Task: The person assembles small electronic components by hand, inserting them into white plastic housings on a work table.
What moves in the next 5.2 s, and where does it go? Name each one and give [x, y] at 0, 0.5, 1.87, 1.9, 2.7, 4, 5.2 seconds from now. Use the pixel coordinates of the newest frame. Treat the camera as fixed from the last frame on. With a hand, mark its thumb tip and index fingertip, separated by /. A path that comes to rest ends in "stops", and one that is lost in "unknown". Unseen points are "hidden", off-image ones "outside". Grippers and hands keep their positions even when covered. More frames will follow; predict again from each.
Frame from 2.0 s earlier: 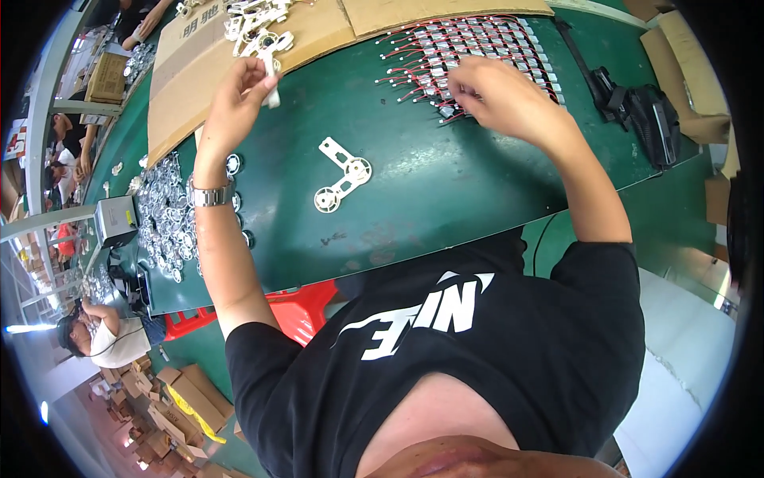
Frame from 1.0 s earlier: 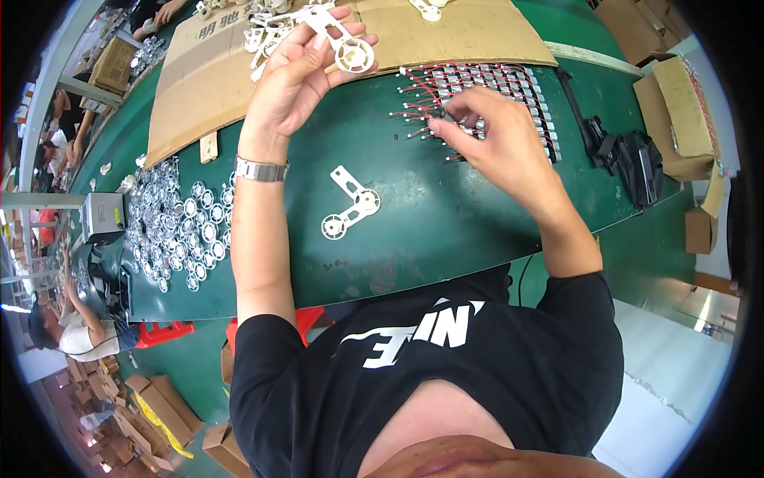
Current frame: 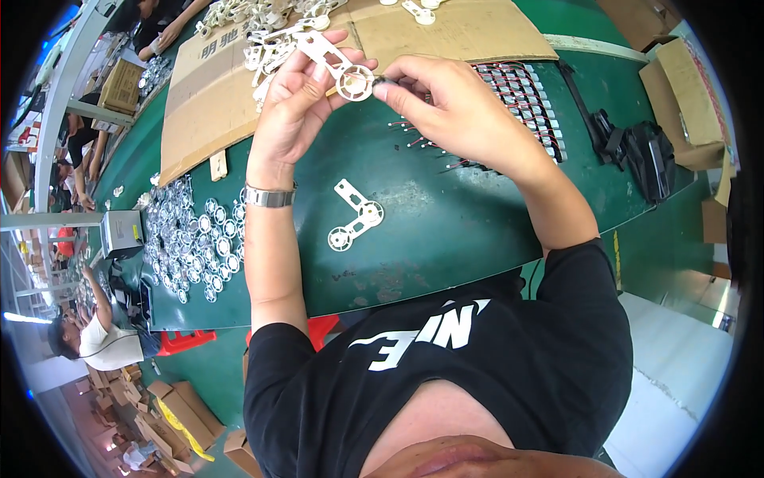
white plastic housing: [338, 68] [343, 62] [348, 67] [348, 67] [361, 87] [325, 61] hidden
small motor with red wires: [394, 85] [381, 70] [376, 78] [376, 77] [387, 98] [339, 73] hidden
white plastic housing: [349, 233] [349, 233] [349, 233] [349, 233] [349, 233] [349, 233] [365, 114]
left hand: [324, 69]/[341, 34] [342, 66]/[348, 40] [346, 72]/[346, 47] [346, 72]/[346, 47] [354, 96]/[358, 68] [316, 57]/[321, 34] [343, 121]/[344, 109]
right hand: [385, 94]/[393, 94] [384, 85]/[392, 69] [380, 85]/[386, 70] [380, 86]/[386, 71] [376, 108]/[354, 84] [385, 77]/[374, 57] [486, 165]/[477, 150]

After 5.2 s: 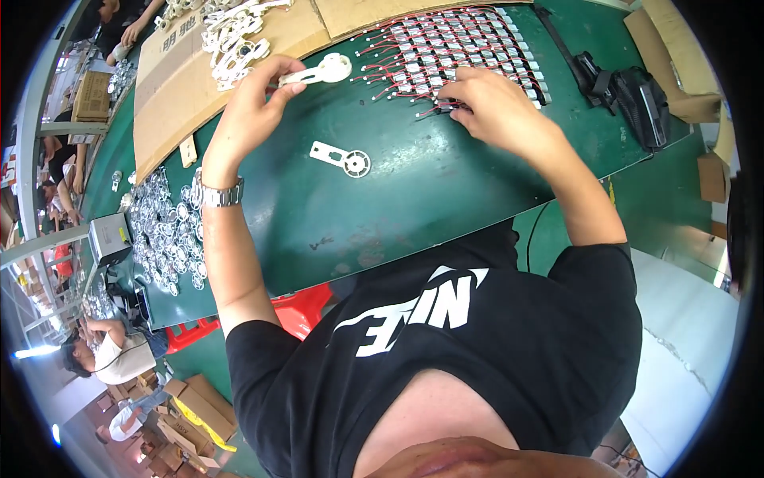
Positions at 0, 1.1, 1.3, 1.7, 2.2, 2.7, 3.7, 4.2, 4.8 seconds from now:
white plastic housing: [319, 73] [351, 64] [357, 58] [349, 52] [324, 43] [277, 30] [296, 31] [297, 38] [300, 43]
small motor with red wires: hidden [452, 94] [440, 97] [440, 97] [366, 101] [355, 4] [336, 26] [345, 39] [336, 42]
left hand: [300, 85]/[300, 72] [340, 72]/[341, 56] [344, 68]/[348, 52] [334, 62]/[337, 47] [316, 56]/[316, 38] [252, 28]/[266, 28] [275, 25]/[285, 26] [296, 29]/[298, 35] [302, 34]/[302, 36]
right hand: [461, 112]/[449, 97] [456, 105]/[444, 76] [462, 78]/[448, 52] [415, 131]/[415, 119] [381, 105]/[347, 88] [345, 17]/outside [327, 13]/[339, 18] [345, 47]/[351, 32] [345, 49]/[345, 40]

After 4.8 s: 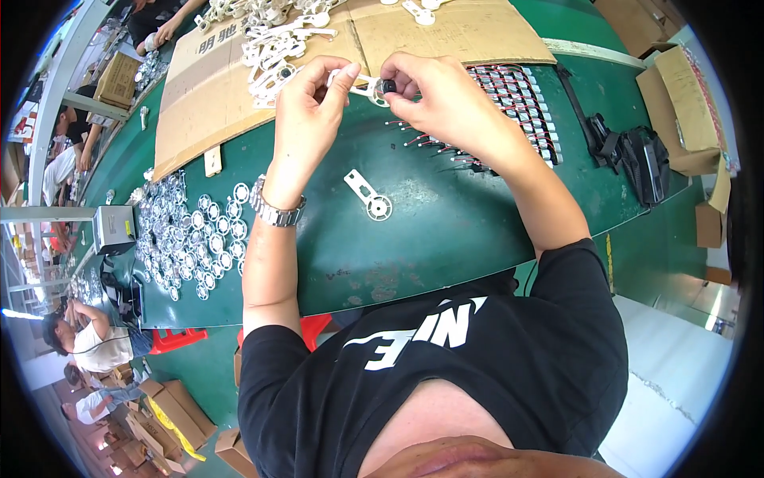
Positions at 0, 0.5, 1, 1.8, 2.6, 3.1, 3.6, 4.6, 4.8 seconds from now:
white plastic housing: [369, 197] [369, 197] [369, 197] [369, 197] [369, 197] [369, 197] [364, 149] [360, 65] [358, 61]
small motor with red wires: [387, 87] [378, 80] [376, 76] [381, 84] [378, 94] hidden hidden hidden hidden
small motor with red wires: hidden hidden hidden hidden hidden hidden hidden [536, 165] [524, 124]
left hand: [354, 72]/[352, 73] [337, 64]/[342, 67] [332, 61]/[337, 63] [338, 64]/[344, 68] [339, 90]/[345, 93] [264, 74]/[244, 60] [347, 158]/[347, 147] [334, 64]/[348, 59] [324, 59]/[342, 54]
right hand: [393, 95]/[393, 85] [389, 85]/[386, 73] [378, 81]/[373, 54] [372, 95]/[362, 91] [372, 93]/[367, 95] [404, 61]/[402, 64] [442, 75]/[437, 70] [544, 176]/[537, 159] [539, 135]/[530, 121]

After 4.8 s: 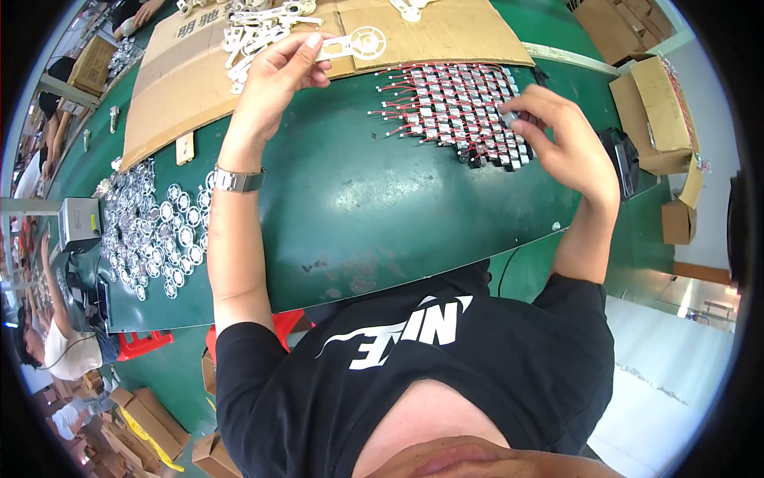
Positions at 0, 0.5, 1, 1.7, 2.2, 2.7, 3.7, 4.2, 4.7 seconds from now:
white plastic housing: [353, 45] [342, 38] [341, 35] [358, 46] [358, 53] [358, 64] [368, 67] [362, 65] [359, 67]
small motor with red wires: [509, 117] [432, 31] [397, 63] [400, 36] [375, 55] [377, 64] [385, 69] [377, 66] [376, 67]
left hand: [317, 42]/[333, 40] [303, 37]/[320, 38] [300, 36]/[313, 35] [323, 45]/[334, 41] [332, 53]/[327, 39] [346, 65]/[330, 48] [354, 65]/[351, 65] [348, 61]/[345, 63] [340, 62]/[340, 63]
right hand: [522, 129]/[514, 115] [442, 36]/[437, 21] [409, 69]/[405, 53] [410, 38]/[407, 31] [382, 69]/[382, 53] [382, 79]/[381, 66] [381, 80]/[362, 62] [373, 77]/[363, 65] [372, 63]/[360, 68]

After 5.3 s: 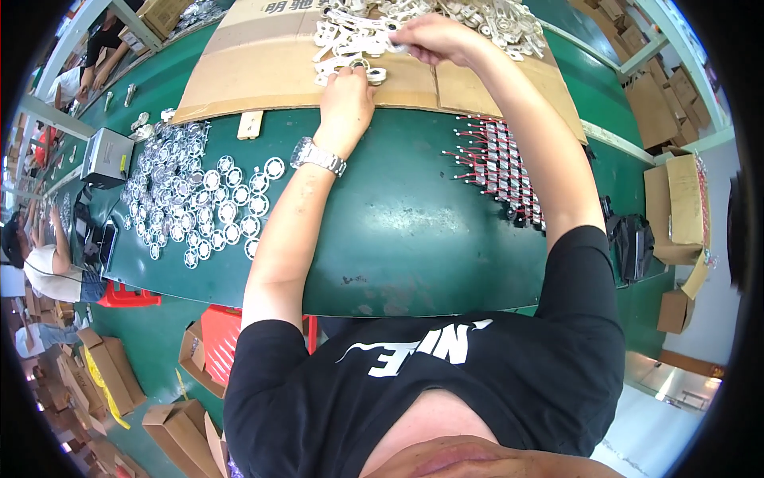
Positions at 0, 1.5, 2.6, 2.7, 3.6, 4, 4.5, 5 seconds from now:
bunch of white plastic housings: hidden hidden hidden hidden [494, 30] [485, 43] [484, 48] [434, 79]
left hand: [373, 88]/[361, 85] [526, 188]/[544, 169] [544, 86]/[545, 76] [507, 58]/[507, 49] [474, 14]/[449, 16] [470, 10]/[453, 15] [489, 24]/[485, 26] [405, 46]/[407, 42]
right hand: [388, 35]/[403, 49] [482, 184]/[509, 88] [514, 162]/[520, 103] [476, 130]/[487, 65] [519, 12]/[520, 18] [515, 31]/[518, 32] [500, 31]/[504, 35] [433, 58]/[439, 45]

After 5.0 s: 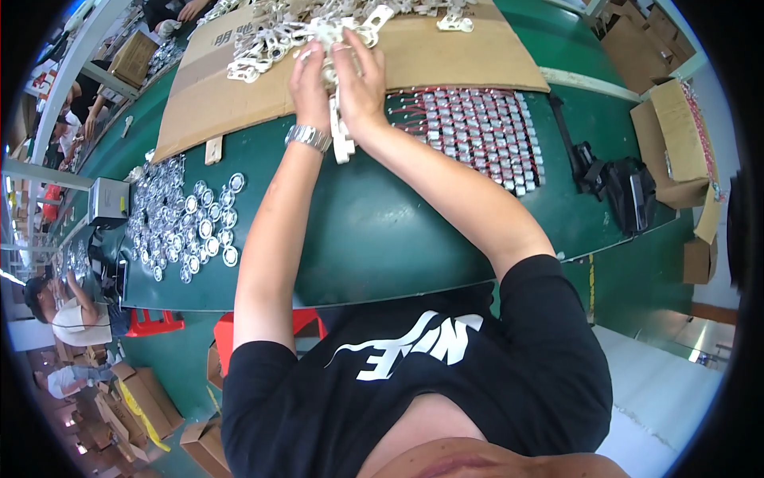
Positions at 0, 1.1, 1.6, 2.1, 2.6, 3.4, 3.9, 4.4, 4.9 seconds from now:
bunch of white plastic housings: [333, 69] [321, 160] stops
white plastic housing: hidden [268, 108] [353, 73] [348, 79] [353, 83] [347, 82] [336, 75] [345, 79] [349, 80]
small motor with red wires: hidden hidden hidden [469, 180] [456, 189] [486, 129] [406, 91] [396, 97] [385, 100]
left hand: [313, 47]/[321, 42] [265, 85]/[282, 85] [346, 59]/[351, 49] [330, 60]/[345, 52] [335, 64]/[353, 56] [333, 66]/[351, 57] [311, 61]/[331, 55] [330, 58]/[336, 73] [347, 67]/[339, 63]
right hand: [334, 50]/[344, 35] [349, 145]/[339, 126] [434, 161]/[433, 152] [478, 198]/[476, 182] [468, 203]/[462, 182] [487, 136]/[485, 126] [404, 91]/[405, 83] [391, 100]/[394, 94] [380, 108]/[387, 88]

